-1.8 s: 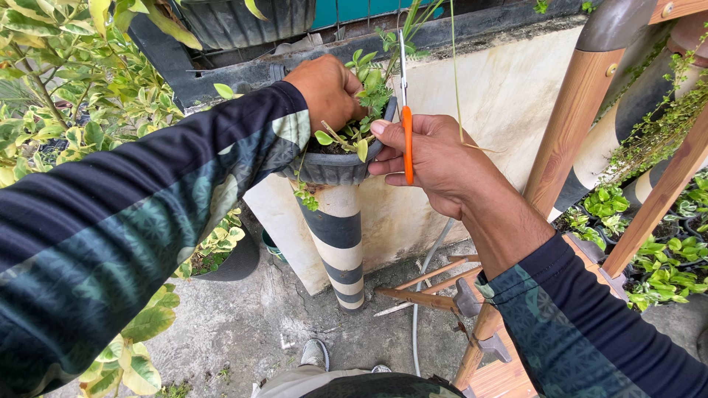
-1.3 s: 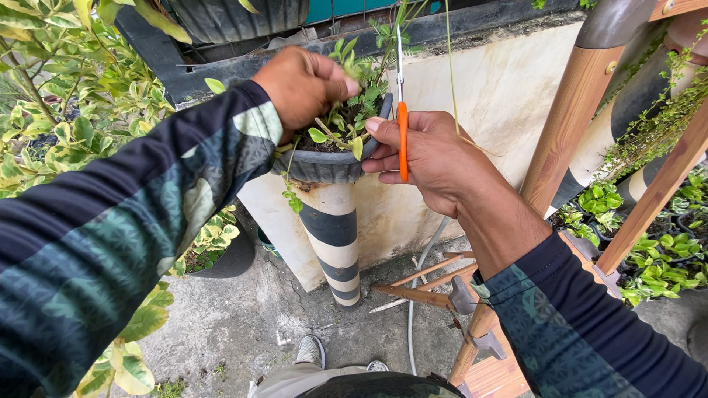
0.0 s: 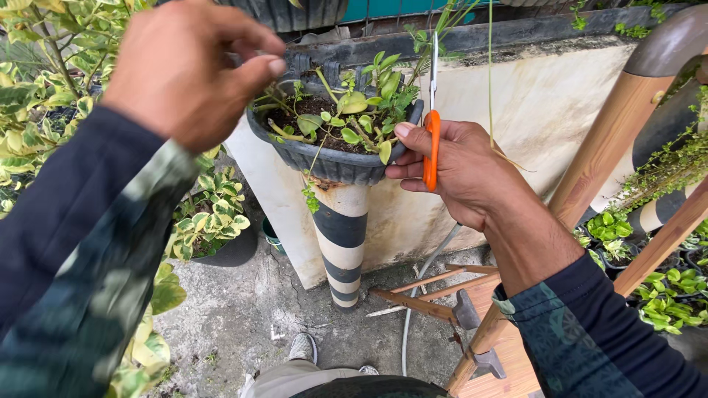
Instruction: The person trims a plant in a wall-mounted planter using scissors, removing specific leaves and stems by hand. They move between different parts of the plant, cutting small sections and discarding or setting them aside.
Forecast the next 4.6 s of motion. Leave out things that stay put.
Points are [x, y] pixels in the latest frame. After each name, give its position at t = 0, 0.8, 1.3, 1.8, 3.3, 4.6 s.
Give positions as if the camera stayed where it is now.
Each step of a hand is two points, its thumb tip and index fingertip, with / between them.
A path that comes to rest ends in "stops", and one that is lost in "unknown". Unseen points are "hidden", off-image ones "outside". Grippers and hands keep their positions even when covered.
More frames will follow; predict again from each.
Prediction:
left hand: [271, 62]/[269, 52] [295, 42]/[295, 51] [296, 79]/[298, 73] [280, 121]/[280, 118] [325, 47]/[320, 50] [354, 99]/[350, 92]

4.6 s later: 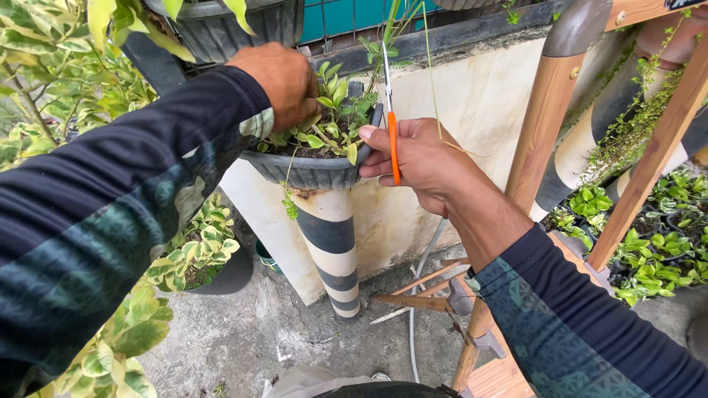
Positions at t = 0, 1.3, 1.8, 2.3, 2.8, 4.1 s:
left hand: [312, 111]/[309, 105] [220, 88]/[218, 98] [155, 135]/[166, 141] [358, 124]/[355, 121] [362, 138]/[351, 132] [362, 127]/[357, 126]
right hand: [363, 127]/[370, 147] [368, 129]/[377, 150] [379, 126]/[383, 144] [369, 135]/[383, 144] [372, 129]/[379, 141] [370, 127]/[374, 144]

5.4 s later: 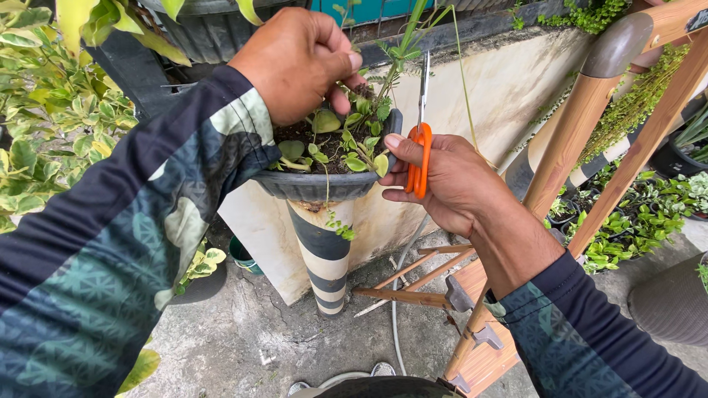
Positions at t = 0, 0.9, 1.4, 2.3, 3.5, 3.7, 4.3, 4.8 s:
orange-handled scissors: [421, 128] [422, 130] [423, 130] [422, 126] [424, 100] [423, 96] [421, 95] [432, 106]
feathery-leaved weed: [388, 82] [388, 82] [388, 82] [398, 78] [379, 80] [368, 68] [310, 60] [107, 243]
left hand: [354, 61]/[348, 72] [357, 90]/[350, 91] [374, 114]/[366, 111] [380, 102]/[380, 102] [377, 92]/[374, 104] [372, 72]/[372, 76] [303, 56]/[307, 62] [107, 259]/[124, 270]
right hand: [391, 137]/[394, 153] [393, 140]/[395, 156] [393, 141]/[394, 158] [391, 138]/[394, 155] [391, 116]/[401, 131] [391, 115]/[398, 132] [391, 114]/[401, 130] [397, 119]/[402, 137]

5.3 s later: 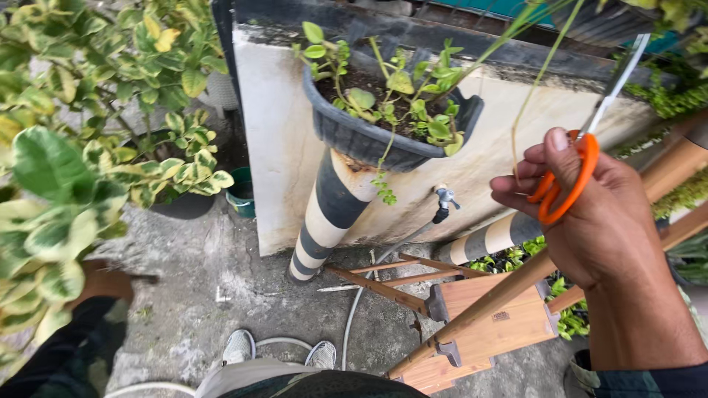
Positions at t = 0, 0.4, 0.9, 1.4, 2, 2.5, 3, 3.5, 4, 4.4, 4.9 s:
orange-handled scissors: [584, 135] [603, 155] [564, 125] [513, 97] [513, 75] [534, 58] [491, 81] [463, 95] [485, 95] [530, 83] [561, 105]
tall grass stalk: [514, 28] [514, 28] [514, 9] outside outside outside outside outside outside outside outside
left hand: [180, 263]/[173, 266] [261, 80]/[262, 77] [486, 55]/[481, 35] [476, 31]/[453, 34] [474, 22]/[449, 29] [469, 21]/[445, 26] [470, 20]/[444, 27] [468, 27]/[448, 26] outside outside [466, 7]/[455, 12]
right hand: [562, 133]/[538, 158] [566, 163]/[547, 177] [550, 180]/[617, 182] [481, 126]/[576, 114] [492, 112]/[609, 80] [499, 105]/[622, 61] [453, 124]/[547, 88] [435, 129]/[524, 91] [454, 128]/[538, 109] [488, 115]/[578, 124] [525, 116]/[551, 158]

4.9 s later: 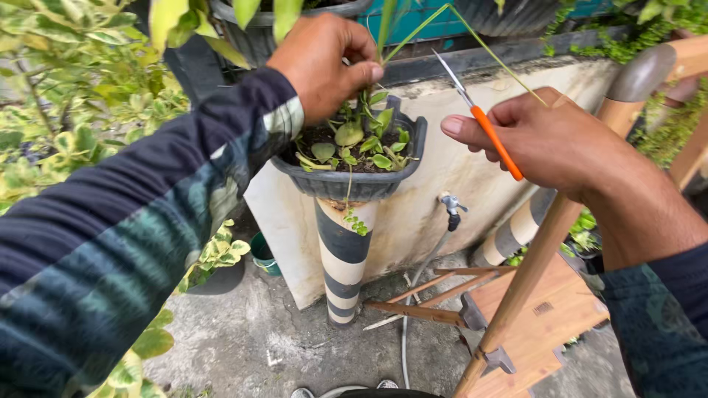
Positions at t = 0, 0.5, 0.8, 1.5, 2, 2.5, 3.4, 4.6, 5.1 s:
orange-handled scissors: [478, 114] [485, 105] [482, 127] [451, 118] [447, 120] [448, 123] [447, 127] [478, 103] [403, 65]
thick stem cutting with oval leaves: [350, 133] [350, 133] [350, 133] [350, 133] [350, 133] [350, 133] [381, 101] [338, 79] [348, 94]
left hand: [370, 60]/[364, 66] outside/[14, 172] [59, 311]/[63, 320] [360, 130]/[363, 122] [359, 164]/[368, 153] [307, 52]/[304, 59] [397, 121]/[350, 102] [340, 42]/[334, 47] [338, 75]/[347, 76]
right hand: [447, 132]/[491, 159] [451, 118]/[455, 138] [450, 120]/[460, 140] [415, 142]/[428, 147] [413, 140]/[423, 148] [414, 142]/[422, 153] [413, 142]/[423, 154] [447, 120]/[444, 135] [376, 96]/[390, 75]

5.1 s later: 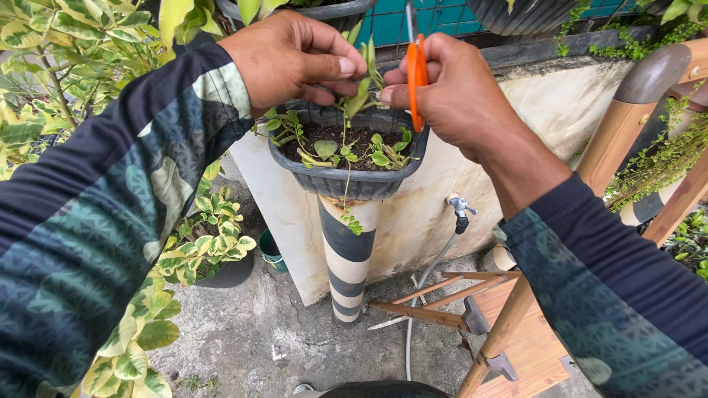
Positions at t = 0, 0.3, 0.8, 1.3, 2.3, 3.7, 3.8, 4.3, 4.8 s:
orange-handled scissors: [415, 61] [387, 68] [403, 48] [414, 57] [383, 62] [397, 77] [395, 83] stops
thick stem cutting with oval leaves: [360, 88] [354, 107] [354, 92] [363, 80] [319, 74] hidden hidden hidden hidden
thin trailing vine with tiny leaves: [347, 212] [347, 212] [347, 212] [347, 212] [347, 212] [347, 212] [347, 212] [379, 212] [367, 191]
left hand: [350, 69]/[359, 71] [297, 96]/[293, 93] [323, 110]/[322, 80] [329, 80]/[333, 69] [254, 80]/[234, 73] [346, 133]/[358, 122] [348, 145]/[357, 136] [368, 162]/[351, 160] [361, 113]/[351, 121]
right hand: [387, 91]/[402, 70] [377, 110]/[395, 90] [382, 82]/[391, 62] [388, 85]/[400, 68] [362, 102]/[380, 90] [382, 99]/[401, 96] [384, 103]/[400, 98] [383, 112]/[404, 107] [382, 109]/[406, 106]

